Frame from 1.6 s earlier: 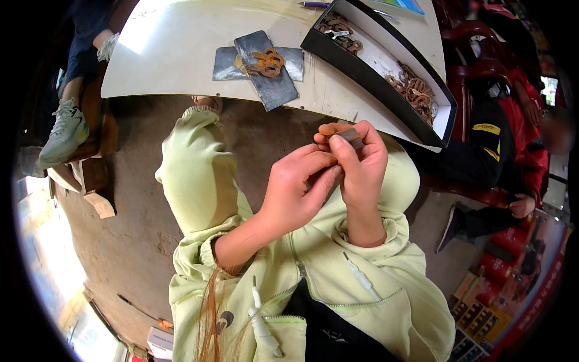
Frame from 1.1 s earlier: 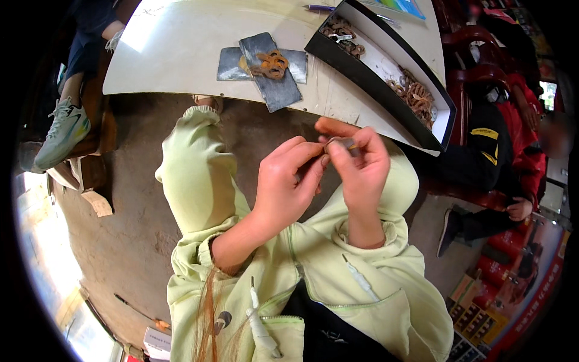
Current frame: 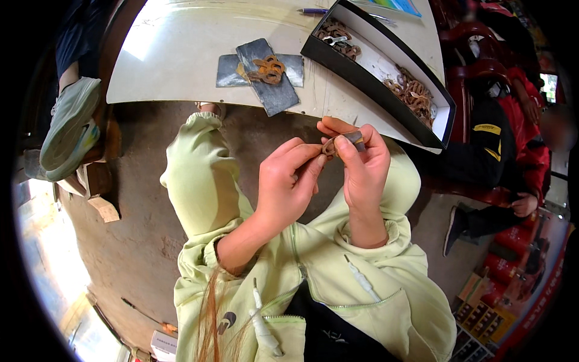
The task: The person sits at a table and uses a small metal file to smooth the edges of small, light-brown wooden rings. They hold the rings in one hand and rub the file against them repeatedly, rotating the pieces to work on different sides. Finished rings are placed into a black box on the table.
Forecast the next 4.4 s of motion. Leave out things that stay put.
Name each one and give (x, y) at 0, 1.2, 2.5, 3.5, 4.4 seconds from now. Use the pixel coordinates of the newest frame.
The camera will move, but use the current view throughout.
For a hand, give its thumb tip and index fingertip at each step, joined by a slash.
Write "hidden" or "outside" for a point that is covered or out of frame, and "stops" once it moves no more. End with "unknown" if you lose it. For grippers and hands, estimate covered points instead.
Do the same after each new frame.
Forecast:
small rusty-brown ring-shaped piece: (329, 149) (337, 162) (340, 164) (344, 165) (333, 156)
small dark grey abrasive file: (353, 139) (351, 141) (365, 145) (366, 133) (358, 132)
left hand: (321, 159)/(326, 155) (331, 167)/(334, 167) (331, 172)/(345, 185) (332, 163)/(334, 184) (321, 154)/(327, 177)
right hand: (342, 139)/(352, 144) (340, 139)/(356, 147) (351, 146)/(363, 146) (359, 138)/(356, 141) (347, 136)/(361, 146)

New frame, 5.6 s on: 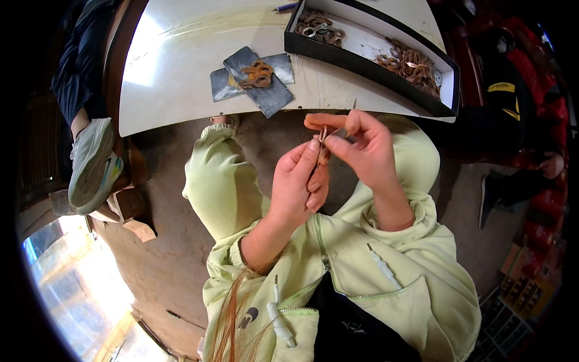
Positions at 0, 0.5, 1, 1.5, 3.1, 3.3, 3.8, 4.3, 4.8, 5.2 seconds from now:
small rusty-brown ring-shaped piece: (322, 141) (327, 140) (335, 142) (336, 143) (341, 150) (337, 149) (333, 145) (333, 146) (336, 144) (297, 131)
small dark grey abrasive file: (339, 134) (348, 123) (358, 132) (355, 142) (370, 131) (360, 140) (356, 150) (363, 132) (357, 127) (320, 113)
left hand: (312, 141)/(324, 163) (315, 141)/(329, 162) (329, 153)/(337, 163) (327, 153)/(334, 167) (326, 161)/(341, 171) (333, 159)/(346, 144) (320, 152)/(320, 139) (318, 150)/(319, 140) (318, 151)/(319, 139) (289, 136)/(286, 124)
right hand: (332, 134)/(349, 138) (338, 128)/(358, 133) (348, 137)/(369, 135) (344, 147)/(365, 145) (355, 135)/(364, 138) (351, 144)/(372, 144) (341, 151)/(362, 149) (349, 139)/(359, 146) (349, 135)/(354, 137) (316, 120)/(307, 123)

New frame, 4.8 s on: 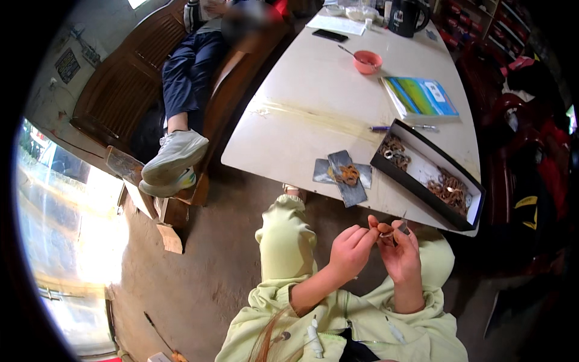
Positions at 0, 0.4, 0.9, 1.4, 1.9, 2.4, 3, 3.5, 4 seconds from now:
small rusty-brown ring-shaped piece: (385, 235) (366, 219) (346, 212) (362, 208) (368, 220) (376, 220) (368, 210) (369, 215) (367, 217)
small dark grey abrasive file: (403, 226) (386, 211) (368, 205) (392, 198) (388, 209) (394, 200) (382, 206) (384, 200) (379, 206)
left hand: (372, 238)/(376, 229) (360, 221)/(361, 213) (342, 213)/(343, 206) (353, 210)/(360, 225) (362, 219)/(372, 227) (367, 218)/(369, 234) (358, 211)/(365, 229) stops
right hand: (396, 230)/(399, 232) (382, 215)/(376, 215) (359, 208)/(355, 204) (384, 204)/(383, 200) (381, 212)/(384, 211) (384, 205)/(389, 206) (374, 207)/(386, 211) (375, 206)/(389, 208) (376, 207)/(390, 209)

